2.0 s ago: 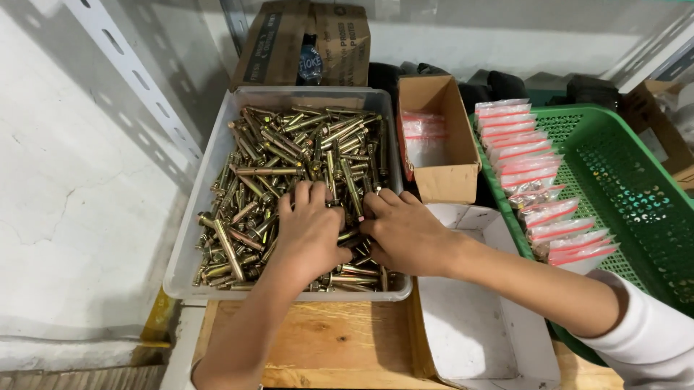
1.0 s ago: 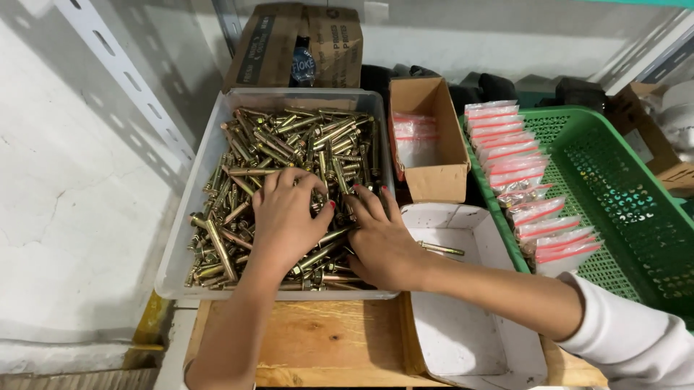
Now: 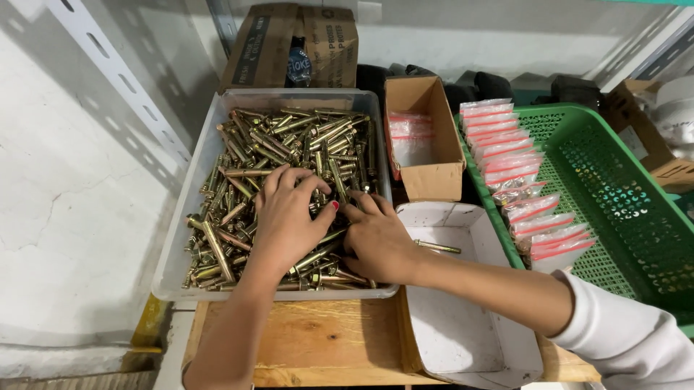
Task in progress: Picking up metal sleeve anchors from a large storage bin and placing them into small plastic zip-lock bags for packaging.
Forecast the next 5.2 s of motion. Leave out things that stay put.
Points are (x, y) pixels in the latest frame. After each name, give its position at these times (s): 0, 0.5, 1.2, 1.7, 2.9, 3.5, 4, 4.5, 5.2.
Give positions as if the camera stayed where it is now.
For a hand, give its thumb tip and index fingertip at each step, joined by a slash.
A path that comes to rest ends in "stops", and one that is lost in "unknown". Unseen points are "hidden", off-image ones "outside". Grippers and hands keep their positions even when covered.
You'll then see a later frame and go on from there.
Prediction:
left hand: (333, 206)/(329, 196) (336, 191)/(335, 182) (354, 197)/(368, 181) (421, 273)/(425, 268) (363, 257)/(350, 200) (337, 231)/(350, 191) (327, 195)/(324, 167) (322, 170)/(314, 151) (336, 169)/(340, 159)
right hand: (349, 261)/(356, 254) (351, 248)/(349, 242) (357, 197)/(362, 201) (457, 287)/(461, 283) (391, 200)/(376, 203) (376, 219)/(366, 196) (363, 212)/(351, 187) (361, 229)/(356, 226) (361, 234)/(358, 226)

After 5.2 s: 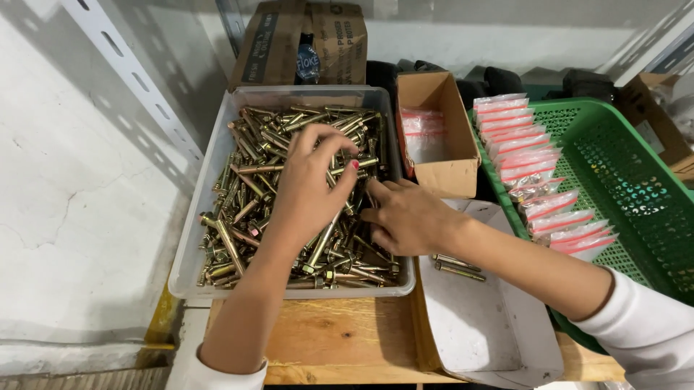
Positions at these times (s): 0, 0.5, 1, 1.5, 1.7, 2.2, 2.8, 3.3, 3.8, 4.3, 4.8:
brass-colored sleeve anchor: hidden hidden hidden hidden hidden hidden hidden hidden hidden (420, 190) (457, 189)
left hand: (351, 166)/(355, 156) (358, 185)/(363, 173) (359, 187)/(363, 178) (444, 268)/(443, 260) (457, 281)/(450, 272) (423, 241)/(441, 210) (331, 206)/(336, 208) (325, 196)/(332, 195) (317, 180)/(323, 174) (381, 214)/(387, 201) (386, 231)/(393, 228)
right hand: (374, 232)/(371, 223) (386, 238)/(378, 218) (381, 202)/(372, 201) (465, 260)/(457, 244) (480, 282)/(473, 273) (451, 288)/(447, 268) (357, 223)/(351, 223) (355, 230)/(349, 217) (345, 193)/(348, 192) (433, 183)/(424, 171) (471, 181)/(460, 176)

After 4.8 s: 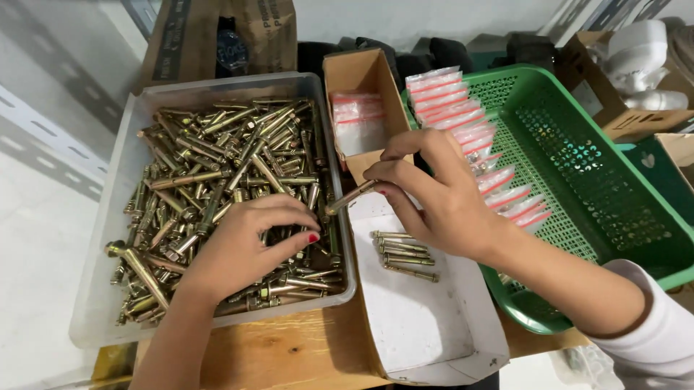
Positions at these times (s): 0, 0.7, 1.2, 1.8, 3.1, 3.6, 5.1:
brass-colored sleeve anchor: (351, 196) (366, 201) (376, 202) (425, 290) (408, 277) stops
brass-colored sleeve anchor: (395, 235) (395, 235) (395, 235) hidden (397, 215) (395, 189) (397, 201)
left hand: (312, 237)/(323, 230) (310, 234)/(318, 227) (309, 229)/(317, 222) (367, 233)/(374, 224) (395, 221)/(396, 196) (370, 206)/(382, 193) (370, 217)/(385, 207)
right hand: (384, 176)/(374, 172) (377, 183)/(369, 178) (378, 184)/(372, 178) (399, 264)/(408, 266) (429, 223)/(423, 216) (422, 179)/(410, 169) (424, 192)/(427, 195)

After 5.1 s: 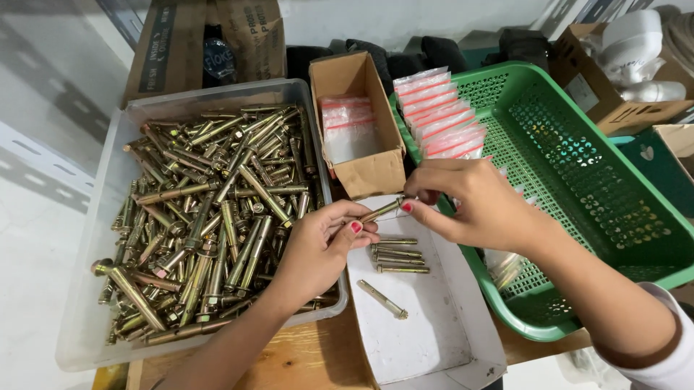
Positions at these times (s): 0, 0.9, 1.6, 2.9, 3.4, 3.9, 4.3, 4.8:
brass-colored sleeve anchor: (382, 210) (383, 211) (389, 221) (382, 316) stops
brass-colored sleeve anchor: (400, 262) (400, 262) (400, 262) (389, 255) (378, 211) (386, 221) stops
left hand: (356, 226)/(372, 216) (356, 227)/(373, 215) (359, 228)/(377, 219) (356, 228)/(371, 201) (360, 225)/(377, 235) (366, 235)/(383, 248) (364, 230)/(379, 247) (366, 229)/(380, 240)
right hand: (407, 201)/(411, 204) (407, 207)/(415, 200) (403, 238)/(395, 212) (407, 258)/(387, 245) (406, 205)/(397, 197) (410, 205)/(412, 218) (415, 216)/(410, 215) (405, 199)/(434, 225)

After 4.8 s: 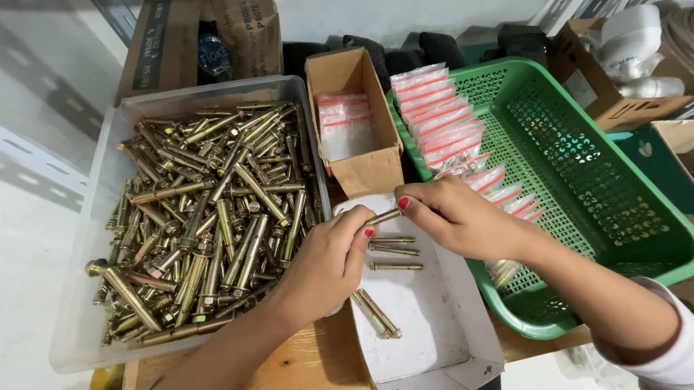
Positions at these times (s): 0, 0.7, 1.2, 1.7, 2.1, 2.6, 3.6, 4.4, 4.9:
brass-colored sleeve anchor: (383, 218) (390, 243) (384, 302) (380, 306) stops
brass-colored sleeve anchor: (397, 265) (397, 265) (397, 265) (390, 233) (384, 206) (382, 205) (386, 211) (387, 294) (386, 303)
left hand: (363, 226)/(376, 237) (374, 250)/(377, 248) (357, 252)/(381, 226) (345, 236)/(364, 200) (354, 221)/(382, 216) (355, 231)/(370, 227) (359, 233)/(369, 232) (368, 241)/(376, 228) (357, 227)/(370, 207)
right hand: (401, 196)/(431, 222) (399, 254)/(396, 242) (391, 314)/(414, 303) (384, 266)/(386, 261) (397, 209)/(398, 182) (416, 192)/(408, 184) (413, 199)/(413, 202) (404, 287)/(418, 290) (406, 254)/(378, 248)

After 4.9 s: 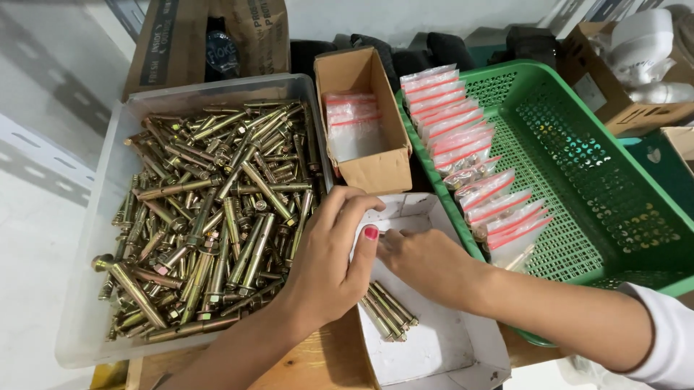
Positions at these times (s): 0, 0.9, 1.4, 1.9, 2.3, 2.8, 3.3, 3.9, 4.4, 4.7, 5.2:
brass-colored sleeve anchor: (396, 230) (389, 206) (393, 217) (390, 252) (389, 287) stops
brass-colored sleeve anchor: (401, 252) (401, 252) (401, 252) hidden hidden hidden (377, 206) (389, 217) (391, 221) (398, 243) (395, 264)
left hand: (371, 227)/(383, 207) (367, 218)/(377, 231) (376, 222)/(372, 236) (380, 228)/(382, 232) (380, 232)/(381, 216) (374, 227)/(380, 207) (364, 217)/(381, 228) (375, 231)/(373, 244) (372, 234)/(376, 243) (386, 247)/(380, 252) (387, 258)/(392, 245)
right hand: (414, 254)/(386, 248) (417, 196)/(405, 189) (414, 195)/(409, 210) (401, 255)/(411, 255) (385, 296)/(412, 282) (395, 256)/(397, 259) (406, 213)/(399, 192) (413, 213)/(409, 205) (412, 219)/(418, 215) (400, 255)/(401, 243) (410, 275)/(412, 282)

